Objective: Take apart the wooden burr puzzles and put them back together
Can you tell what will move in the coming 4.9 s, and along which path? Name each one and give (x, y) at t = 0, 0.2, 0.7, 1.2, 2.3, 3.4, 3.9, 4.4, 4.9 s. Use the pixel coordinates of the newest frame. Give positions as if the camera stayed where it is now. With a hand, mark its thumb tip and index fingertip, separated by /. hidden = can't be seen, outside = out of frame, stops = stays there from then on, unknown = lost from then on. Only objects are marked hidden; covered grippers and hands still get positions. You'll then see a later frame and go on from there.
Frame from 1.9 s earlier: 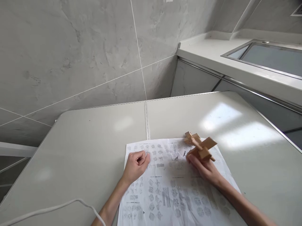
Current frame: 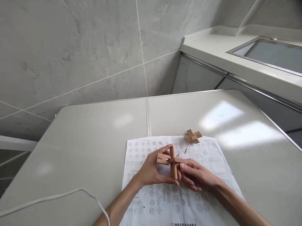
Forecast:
flat notched wooden slat: (174, 161) (175, 159) (174, 158) (174, 156) (173, 156) (172, 153) (173, 152) (171, 152) (172, 154)
flat notched wooden slat with dark mark: (168, 160) (169, 156) (169, 156) (168, 154) (168, 154) (168, 150) (172, 153) (172, 152) (171, 149)
flat wooden slat with oval slot: (173, 162) (174, 161) (173, 160) (172, 158) (172, 158) (170, 156) (174, 149) (175, 151) (173, 148)
left hand: (181, 189)/(173, 145) (179, 186)/(172, 149) (175, 181)/(169, 158) (177, 180)/(168, 158) (175, 172)/(168, 157) (173, 167)/(166, 154) (179, 168)/(171, 154) (178, 167)/(170, 154) (176, 163)/(169, 156)
right hand: (178, 164)/(178, 179) (179, 164)/(178, 179) (179, 162)/(178, 175) (179, 158)/(177, 172) (177, 158)/(178, 170) (185, 152)/(179, 157) (179, 154)/(175, 153) (180, 155)/(176, 155) (178, 157)/(176, 155)

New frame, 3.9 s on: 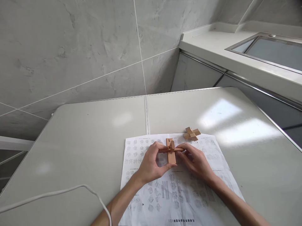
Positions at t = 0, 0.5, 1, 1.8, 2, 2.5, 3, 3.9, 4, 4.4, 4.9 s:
flat notched wooden slat: (171, 150) (169, 150) (170, 152) (171, 154) (170, 154) (165, 157) (163, 160) (133, 141) stops
flat notched wooden slat with dark mark: (171, 151) (170, 150) (169, 147) (171, 143) (171, 143) (172, 147) (177, 153) (177, 152) (177, 153) (177, 153) (176, 155)
flat wooden slat with oval slot: (172, 147) (173, 148) (172, 146) (170, 147) (173, 147) (177, 156) (174, 163) (176, 159) (176, 159) (175, 160) (175, 162)
left hand: (177, 166)/(170, 152) (176, 164)/(169, 152) (175, 161)/(167, 154) (175, 161)/(172, 153) (174, 159)/(171, 153) (167, 161)/(166, 156) (166, 162)/(165, 161) (134, 139)/(133, 143) (135, 140)/(132, 144) (133, 139)/(130, 143) (134, 139)/(131, 138)
right hand: (177, 152)/(174, 151) (178, 153)/(175, 153) (177, 155)/(174, 153) (177, 157)/(175, 155) (180, 158)/(175, 154) (182, 149)/(175, 145) (181, 152)/(178, 156) (182, 151)/(179, 155) (181, 151)/(179, 156) (181, 152)/(178, 156) (179, 154)/(178, 159)

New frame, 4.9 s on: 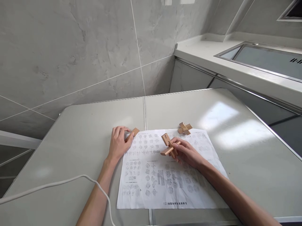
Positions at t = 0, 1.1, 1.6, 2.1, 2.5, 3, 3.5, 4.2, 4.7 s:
flat notched wooden slat with dark mark: (169, 145) (161, 153) (161, 147) (161, 147) (159, 140) (160, 144) (161, 148) (157, 153) (145, 147)
flat wooden slat with oval slot: (168, 151) (160, 154) (170, 152) (171, 151) (178, 148) (173, 145) (172, 148) (159, 155) (145, 136)
left hand: (133, 133)/(131, 133) (155, 141)/(157, 144) (154, 142)/(156, 142) (154, 141)/(156, 142) (152, 140)/(152, 141) (158, 147)/(156, 148) (161, 152)/(162, 148) (164, 156)/(164, 144) (143, 144)/(151, 136)
right hand: (172, 143)/(172, 149) (166, 163)/(164, 148) (170, 149)/(170, 146) (171, 149)/(171, 146) (174, 144)/(173, 139) (173, 144)/(173, 137) (174, 145)/(170, 137) (168, 152)/(162, 146) (169, 150)/(163, 145)

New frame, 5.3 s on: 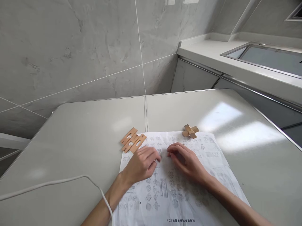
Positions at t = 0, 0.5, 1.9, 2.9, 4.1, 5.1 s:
small wooden block burr puzzle: (190, 131) (190, 131) (191, 132) (177, 136) (164, 163) (161, 159)
left hand: (152, 159)/(159, 163) (155, 166)/(158, 173) (155, 166)/(158, 172) (157, 162)/(162, 165) (173, 185)/(165, 155) (171, 174)/(160, 155)
right hand: (173, 154)/(168, 154) (175, 149)/(172, 153) (186, 139)/(192, 131) (180, 148)/(181, 148) (168, 165)/(169, 164) (170, 164)/(167, 150)

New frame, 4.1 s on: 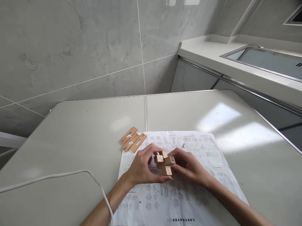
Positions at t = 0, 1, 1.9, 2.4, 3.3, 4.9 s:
small wooden block burr puzzle: (165, 163) (161, 158) (164, 160) (161, 155) (163, 160) (165, 164)
left hand: (174, 184)/(166, 154) (172, 173)/(160, 154) (173, 171)/(163, 159) (161, 158)/(157, 153) (170, 178)/(165, 152) (172, 181)/(174, 154)
right hand: (169, 164)/(169, 163) (171, 164)/(168, 149) (169, 167)/(164, 151) (172, 164)/(169, 148) (171, 163)/(167, 159) (197, 189)/(196, 181)

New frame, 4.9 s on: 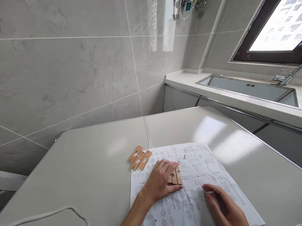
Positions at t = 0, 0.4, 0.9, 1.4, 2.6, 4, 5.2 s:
flat notched wooden slat: (135, 154) (135, 154) (135, 154) (135, 154) (136, 154) (185, 175) (188, 178)
flat notched wooden slat with dark mark: (138, 161) (138, 161) (138, 161) (138, 161) (138, 161) (185, 184) (174, 174)
flat wooden slat with oval slot: (145, 160) (145, 160) (145, 160) (145, 160) (145, 160) (189, 195) (196, 183)
small wooden block burr puzzle: (175, 176) (161, 186) (136, 190) stops
left hand: (184, 192)/(181, 165) (170, 196)/(165, 172) (143, 191)/(135, 175) (126, 163)/(122, 159) (137, 158)/(133, 157) (182, 178)/(181, 172) (177, 176)/(179, 180)
right hand: (208, 196)/(206, 190) (209, 198)/(204, 195) (210, 200)/(205, 198) (210, 202)/(204, 198) (212, 203)/(206, 199) (211, 199)/(205, 197) (203, 191)/(201, 195)

